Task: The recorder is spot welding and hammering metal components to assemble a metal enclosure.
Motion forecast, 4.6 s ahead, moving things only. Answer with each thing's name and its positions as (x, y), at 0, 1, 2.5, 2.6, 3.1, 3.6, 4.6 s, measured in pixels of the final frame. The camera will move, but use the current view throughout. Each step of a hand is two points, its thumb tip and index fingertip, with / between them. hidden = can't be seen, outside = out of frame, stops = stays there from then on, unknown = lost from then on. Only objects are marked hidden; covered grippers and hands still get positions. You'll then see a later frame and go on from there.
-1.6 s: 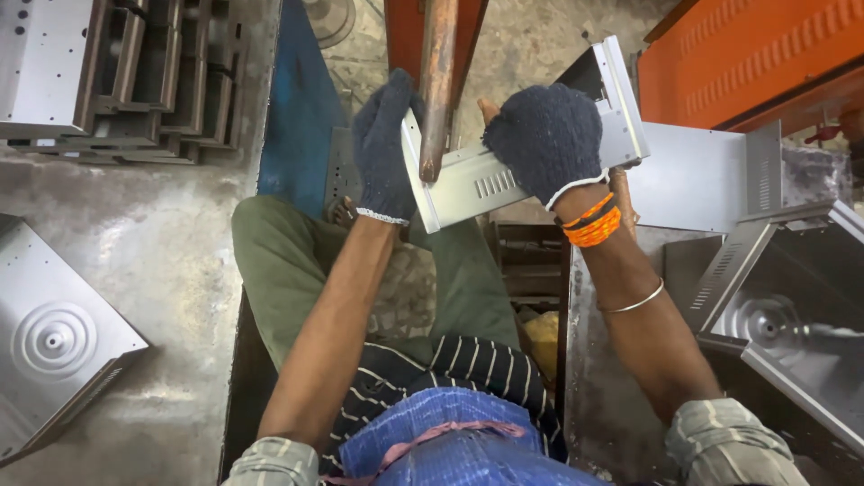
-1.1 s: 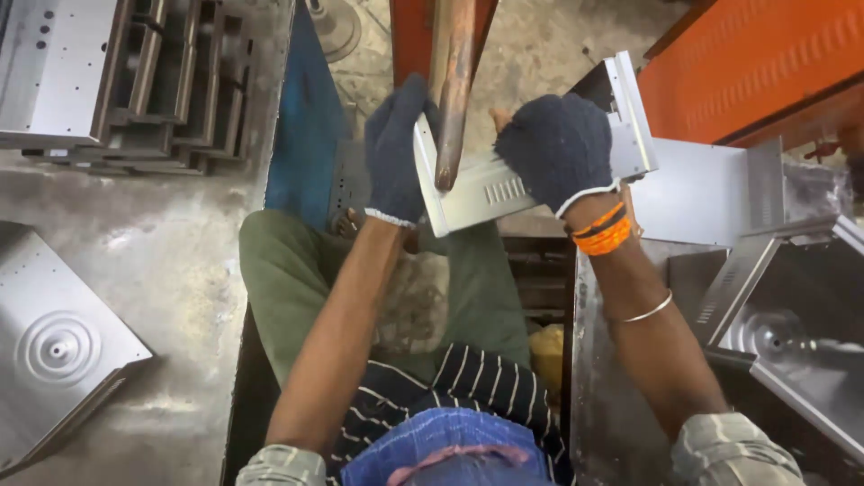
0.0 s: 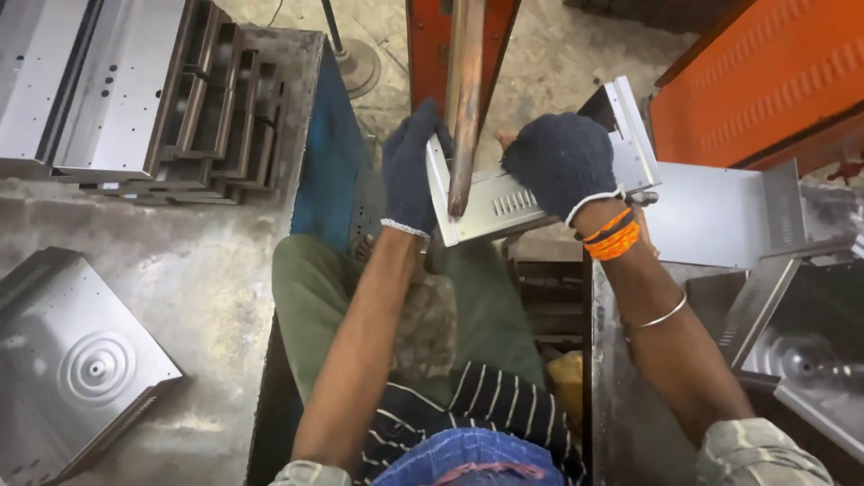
assembled vented metal enclosure: (540, 182) (481, 288) (357, 173) (358, 173) (366, 170) (377, 146) (391, 161)
left hand: (426, 113)/(439, 140) (338, 232)/(335, 268) (420, 125)/(390, 155) (421, 125)/(389, 153) (424, 120)/(391, 154) (431, 91)/(404, 114) (442, 114)/(411, 141)
right hand: (496, 136)/(533, 162) (601, 246)/(569, 241) (492, 129)/(476, 144) (493, 130)/(478, 147) (499, 133)/(487, 144) (503, 96)/(490, 127) (514, 117)/(500, 150)

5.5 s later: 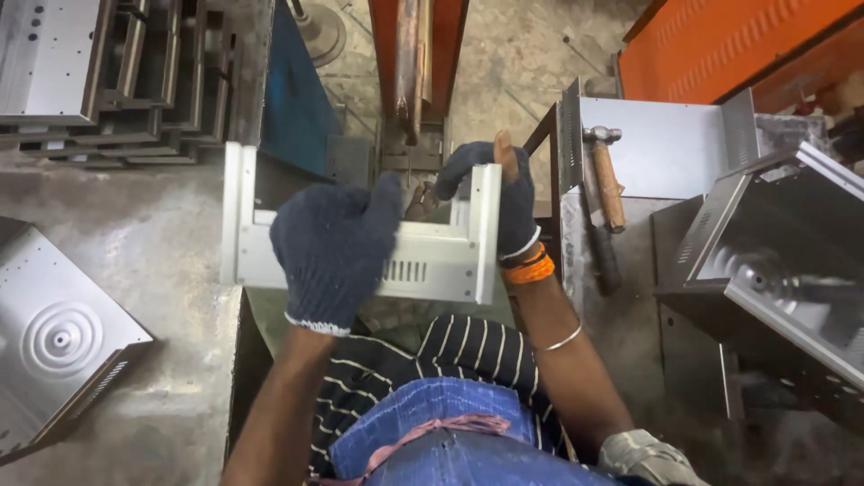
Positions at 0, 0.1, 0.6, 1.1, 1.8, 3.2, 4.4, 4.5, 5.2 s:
assembled vented metal enclosure: (362, 243) (374, 252) (406, 267) (540, 300) outside (844, 241) stops
flat file with black handle: (595, 216) (595, 216) (595, 216) (595, 216) (595, 216) (425, 155) (425, 207) (419, 179) (495, 147)
left hand: (394, 173)/(379, 213) (404, 187)/(388, 223) (429, 198)/(413, 233) (531, 358)/(524, 354) (658, 364)/(668, 338) (377, 41)/(407, 29) (394, 79)/(416, 77) (388, 43)/(408, 44) (360, 92)/(367, 80)
right hand: (505, 129)/(449, 180) (511, 130)/(455, 172) (555, 149)/(479, 146) (650, 144)/(623, 188) outside (479, 256)/(463, 254) (431, 277)/(416, 276) (427, 239)/(405, 250) (487, 219)/(481, 224)

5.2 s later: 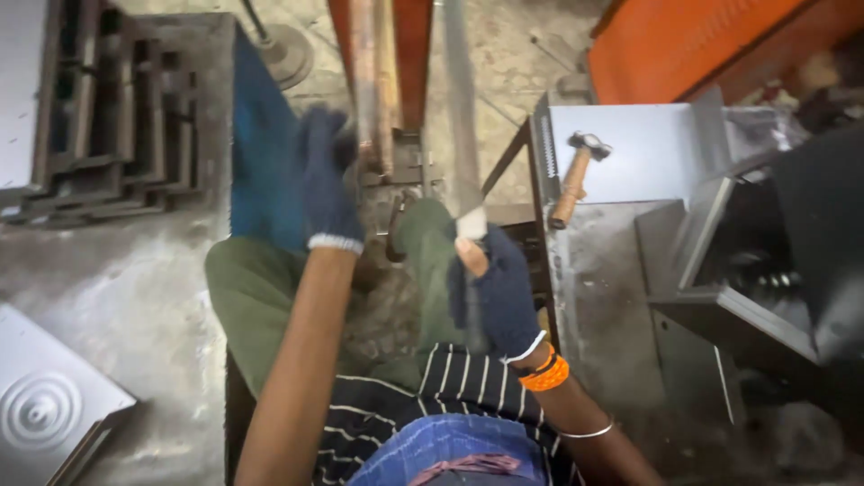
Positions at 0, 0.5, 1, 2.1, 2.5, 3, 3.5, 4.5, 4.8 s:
bent metal panel with embossed rings: (43, 405) (43, 405) (43, 405) (43, 405) outside (48, 411) outside (420, 255) (333, 161)
flat file with black handle: (464, 169) (571, 203) (581, 205) (559, 201) (549, 227) stops
left hand: (325, 126)/(332, 113) (424, 234)/(430, 231) (439, 232)/(447, 227) (406, 249)/(413, 244) (122, 395)/(84, 385) (188, 362)/(182, 374) (149, 373)/(149, 384) (382, 277)/(390, 257) (352, 240)/(361, 224)
right hand: (461, 243)/(456, 248) (537, 253)/(543, 247) (544, 252)/(547, 249) (534, 238)/(541, 224) (343, 298)/(341, 287) (347, 303)/(344, 292) (253, 346)/(233, 349) (475, 229)/(442, 216) (549, 196)/(508, 181)

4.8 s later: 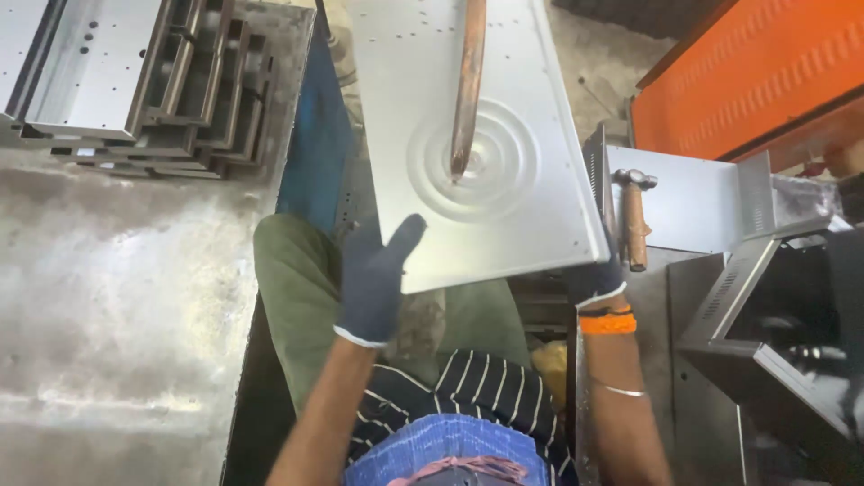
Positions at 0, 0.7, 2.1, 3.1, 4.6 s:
bent metal panel with embossed rings: (473, 142) (443, 127) (398, 140) (410, 150) (442, 133)
narrow metal side panel with holes: (97, 65) (97, 65) (173, 188) (345, 207) (346, 162)
left hand: (420, 228)/(428, 215) (315, 158)/(314, 149) (267, 230)/(293, 221) (328, 187)/(367, 196) (390, 218)/(369, 162)
right hand: (602, 220)/(561, 200) (435, 273)/(438, 254) (439, 281)/(446, 265) (470, 274)/(466, 256) (578, 251)/(552, 218)

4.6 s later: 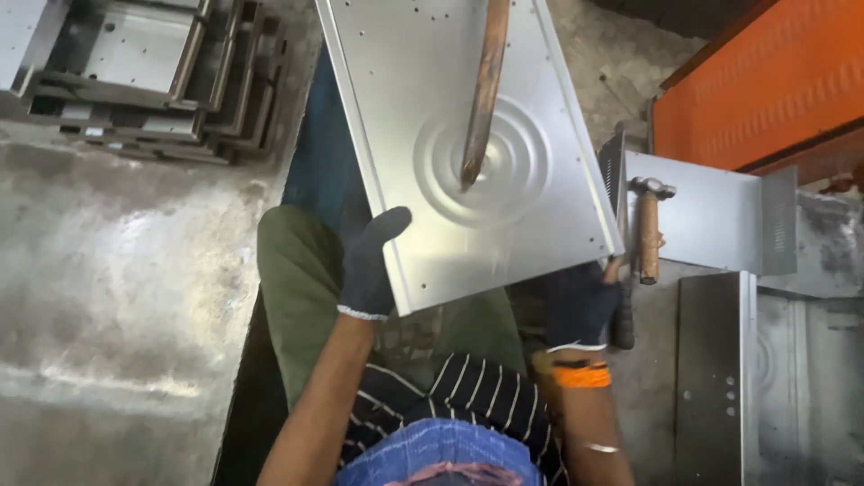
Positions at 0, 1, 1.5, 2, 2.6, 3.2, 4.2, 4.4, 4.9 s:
bent metal panel with embossed rings: (473, 142) (549, 73) (551, 90) (471, 130) (489, 133) (600, 130) (638, 127) (642, 120) (608, 119)
narrow metal side panel with holes: (362, 155) (437, 94) (436, 120) (410, 217) (441, 238) (569, 241) (615, 235) (621, 232) (588, 229)
left hand: (404, 215)/(386, 154) (462, 113)/(435, 55) (465, 146)/(443, 94) (492, 261)/(477, 236) (291, 126)/(301, 101) (439, 150)/(428, 108) (520, 234)/(461, 125) (521, 239)/(463, 129) (490, 222)/(435, 123)
right hand: (599, 258)/(573, 221) (670, 124)/(632, 105) (688, 136)/(643, 118) (618, 179)/(605, 158) (607, 207)/(608, 185) (730, 186)/(717, 157) (766, 167)/(746, 156) (779, 169)/(758, 154) (746, 154)/(725, 132)

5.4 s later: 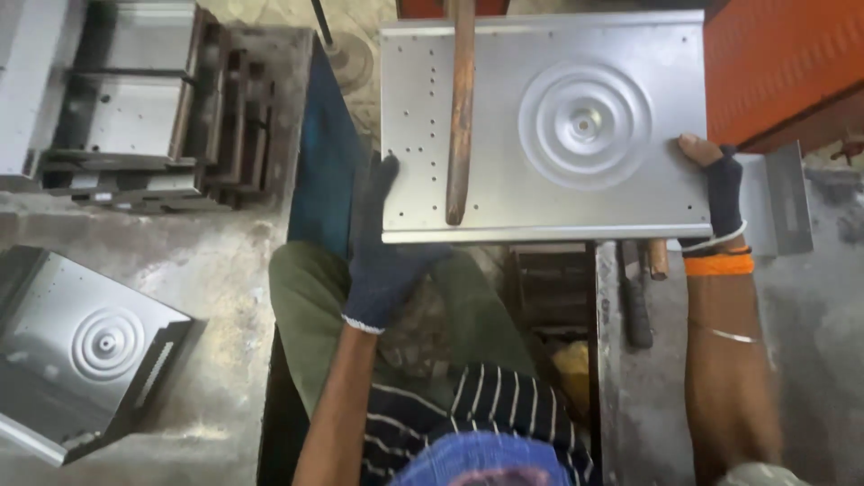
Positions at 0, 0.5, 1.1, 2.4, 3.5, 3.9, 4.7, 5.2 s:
bent metal panel with embossed rings: (545, 124) (496, 121) (410, 131) (336, 145) (488, 179) (510, 199) (523, 209) (523, 213)
narrow metal side panel with holes: (545, 235) (498, 230) (405, 240) (328, 250) (399, 211) (414, 210) (422, 223) (425, 228)
left hand: (451, 242)/(392, 164) (401, 230)/(341, 160) (319, 245)/(261, 176) (192, 208)/(192, 194) (392, 156)/(388, 158) (401, 122)/(418, 151) (406, 135)/(419, 159) (412, 142)/(422, 165)
right hand: (689, 141)/(677, 141) (642, 126)/(623, 128) (550, 148)/(524, 138) (484, 164)/(474, 146) (557, 174)/(581, 143) (478, 173)/(496, 181) (471, 169)/(509, 194) (476, 180)/(513, 203)

